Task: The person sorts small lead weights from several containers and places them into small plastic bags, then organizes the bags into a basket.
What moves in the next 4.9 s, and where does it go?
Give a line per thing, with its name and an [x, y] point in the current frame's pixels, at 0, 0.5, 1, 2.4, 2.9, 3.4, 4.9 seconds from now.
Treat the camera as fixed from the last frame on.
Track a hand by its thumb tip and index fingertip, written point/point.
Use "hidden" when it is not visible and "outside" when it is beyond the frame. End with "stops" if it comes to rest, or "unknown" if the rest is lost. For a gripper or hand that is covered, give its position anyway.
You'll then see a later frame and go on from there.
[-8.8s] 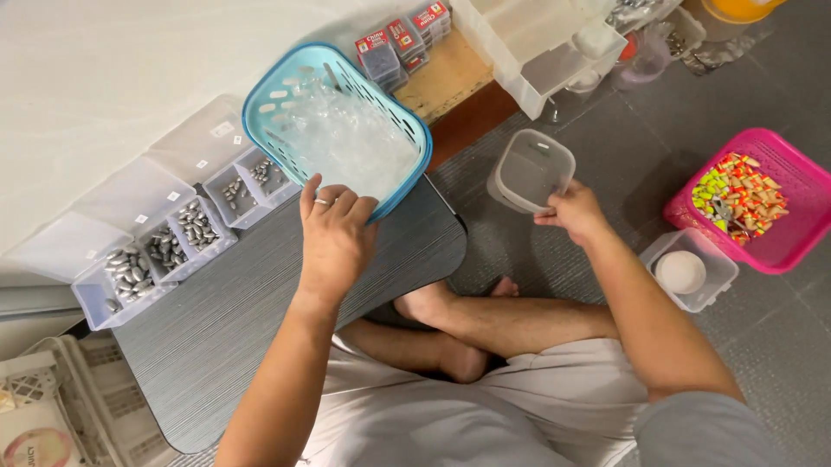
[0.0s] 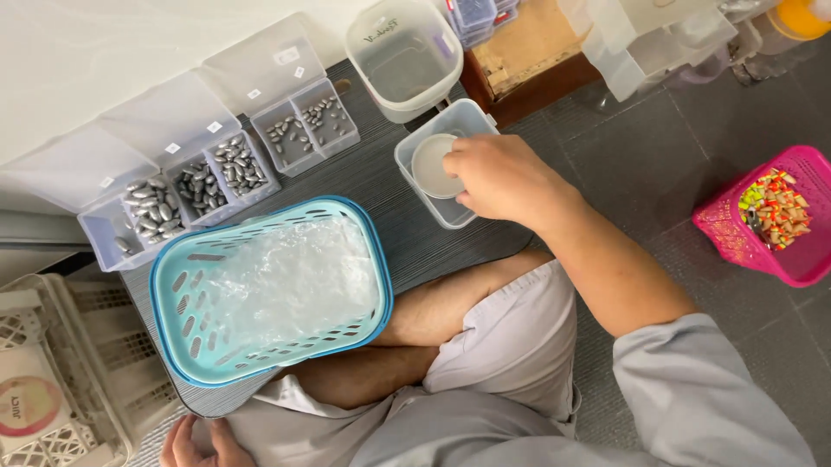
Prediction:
blue plastic basket: [271, 291] [271, 291] [271, 291] [385, 391] [378, 360] [381, 362] [384, 368]
small round white container: [438, 166] [438, 164] outside hidden hidden hidden hidden
left hand: [219, 416]/[195, 418] [217, 422]/[191, 421] [178, 414]/[128, 406] outside outside/[316, 438] [292, 410]/[299, 395] [258, 363]/[255, 350]
right hand: [468, 195]/[467, 180] [447, 200]/[462, 179] [640, 11]/outside [413, 323]/[406, 306] [397, 297]/[399, 283] [398, 296]/[408, 287] [299, 355]/[301, 367]

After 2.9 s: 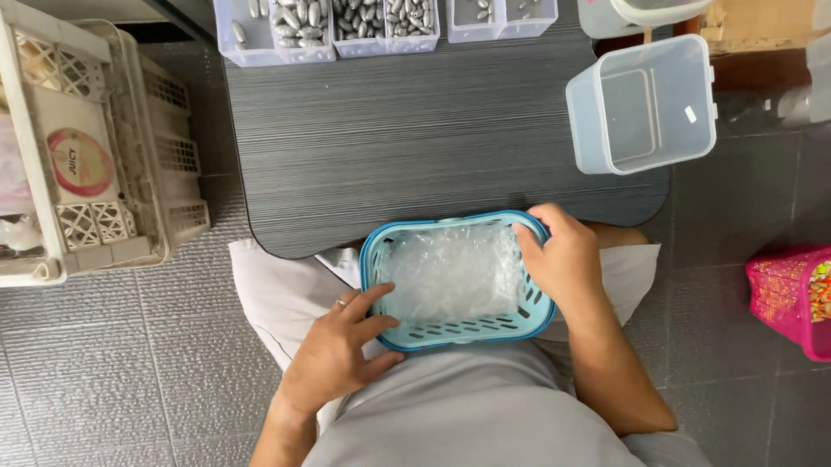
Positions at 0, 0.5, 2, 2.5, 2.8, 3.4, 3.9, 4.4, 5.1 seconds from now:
small clear plastic bag: hidden hidden [401, 253] [382, 224] [332, 193] [321, 193] [305, 181] [121, 197] [269, 156]
oval lead weight: hidden [272, 16] [272, 16] [272, 16] [272, 16] [247, 27] [220, 39] [298, 74] [380, 110]
oval lead weight: hidden [261, 19] [261, 19] [261, 19] [261, 19] [261, 19] [261, 19] [239, 145] [355, 139]
left hand: [398, 360]/[396, 329] [383, 292]/[396, 282] [386, 233]/[386, 219] [348, 212]/[345, 198] [294, 195]/[286, 185] [277, 200]/[281, 185] [260, 189]/[258, 178] [101, 241]/[86, 254] [316, 172]/[312, 159]
right hand: [521, 231]/[530, 217] [520, 230]/[534, 226] [419, 244]/[415, 256] [423, 244]/[418, 222] [344, 142]/[333, 126] [261, 28]/[262, 31] [227, 58]/[212, 40] [218, 156]/[213, 153] [381, 117]/[373, 111]

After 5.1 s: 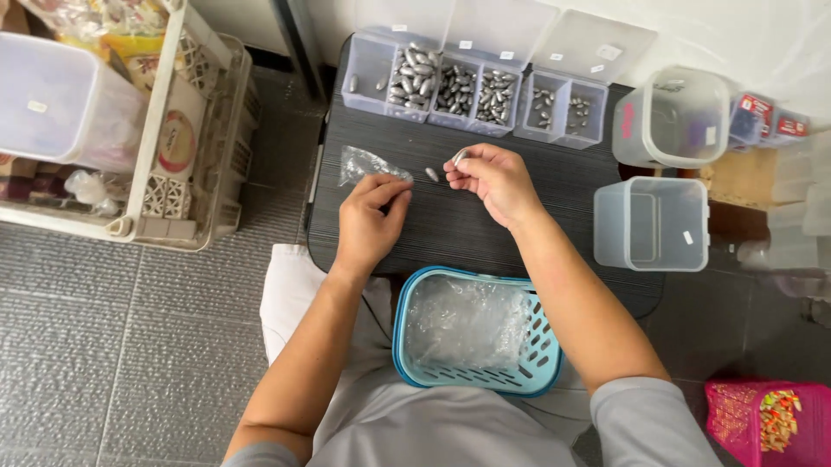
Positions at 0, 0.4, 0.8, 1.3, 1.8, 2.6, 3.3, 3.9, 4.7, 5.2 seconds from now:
small clear plastic bag: [371, 169] [371, 167] [388, 191] [412, 196] [413, 197] [416, 197] [542, 259] [699, 114] [654, 98] hidden
oval lead weight: [458, 158] [440, 177] [420, 198] [408, 201] [409, 202] [462, 230] [516, 259] hidden hidden hidden
oval lead weight: [432, 174] [432, 174] [434, 173] [436, 171] [428, 176] [472, 217] [514, 257] hidden hidden hidden
left hand: [404, 193]/[408, 181] [401, 201]/[406, 180] [418, 210]/[416, 188] [409, 209]/[408, 185] [409, 213]/[410, 187] [433, 219]/[403, 158] [519, 273]/[529, 264] [433, 243]/[440, 231] [420, 242]/[428, 230] [409, 225]/[416, 216]
right hand: [461, 164]/[455, 157] [475, 173]/[462, 157] [425, 193]/[432, 177] [447, 166]/[444, 161] [435, 182]/[431, 170] [437, 195]/[428, 210] [560, 248]/[549, 254] [741, 92]/[727, 111] [680, 81]/[677, 78] unknown

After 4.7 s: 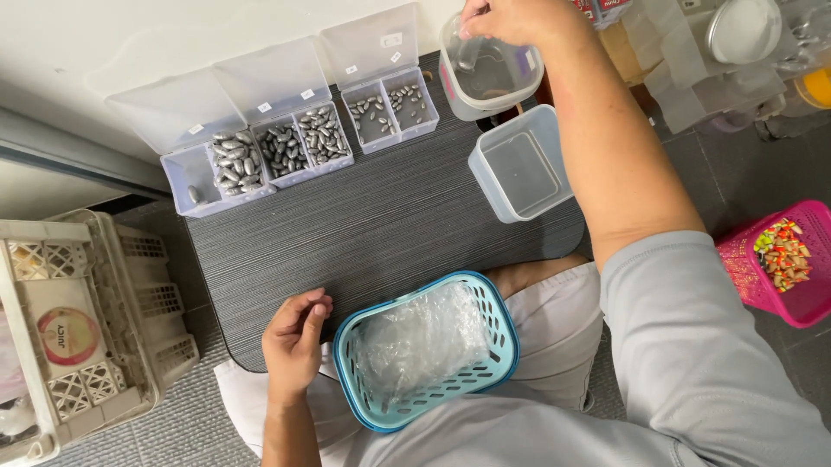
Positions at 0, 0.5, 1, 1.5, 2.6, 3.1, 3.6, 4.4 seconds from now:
small clear plastic bag: [470, 49] hidden hidden hidden hidden hidden [435, 54] [435, 54]
small clear plastic bag: hidden hidden hidden [406, 330] [388, 365] [367, 359] [305, 352] [302, 358]
oval lead weight: [183, 202] [183, 202] [183, 202] [183, 202] [183, 202] [183, 202] [183, 202] [163, 187]
left hand: [322, 308]/[323, 294] [296, 305]/[298, 293] [356, 332]/[358, 326] [381, 349]/[381, 335] [350, 336]/[361, 317] [344, 337]/[346, 337] [272, 340]/[275, 335] [279, 354]/[273, 345]

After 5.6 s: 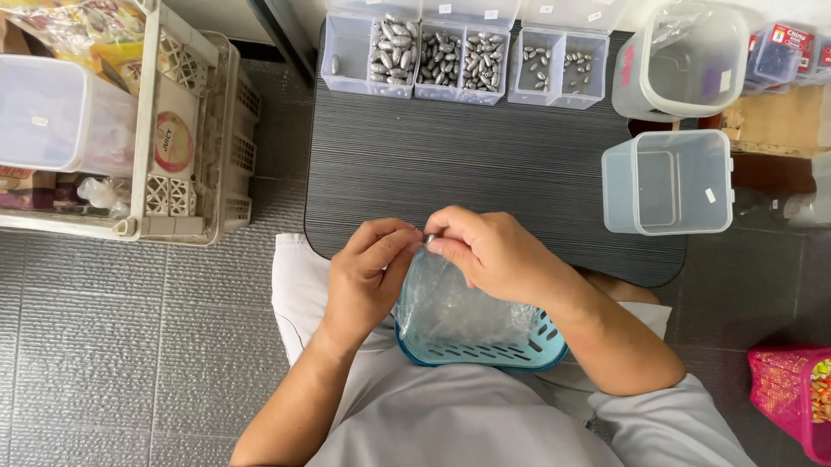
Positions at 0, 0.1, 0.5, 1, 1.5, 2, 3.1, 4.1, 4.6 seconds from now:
small clear plastic bag: [421, 283] [421, 284] [424, 281] [419, 273] [417, 237] [391, 185] [331, 168] [361, 161] [380, 162]
oval lead weight: [430, 239] [432, 241] [431, 245] [419, 234] [407, 223] [396, 212] [341, 193] [347, 190] [361, 193]
oval lead weight: [335, 64] [335, 64] [335, 64] [335, 64] [335, 64] [335, 64] hidden [328, 48] [414, 75]
left hand: [412, 241]/[420, 238] [417, 242]/[424, 239] [418, 233]/[424, 230] [416, 226]/[417, 222] [418, 217]/[406, 197] [385, 211]/[405, 202] [334, 195]/[341, 175] [354, 203]/[346, 173] [363, 205]/[358, 176]
right hand: [441, 242]/[431, 236] [442, 245]/[432, 239] [439, 244]/[431, 238] [425, 250]/[424, 218] [438, 218]/[430, 222] [399, 148]/[390, 153] [346, 80]/[343, 77] [344, 51]/[348, 49] [424, 87]/[406, 93]

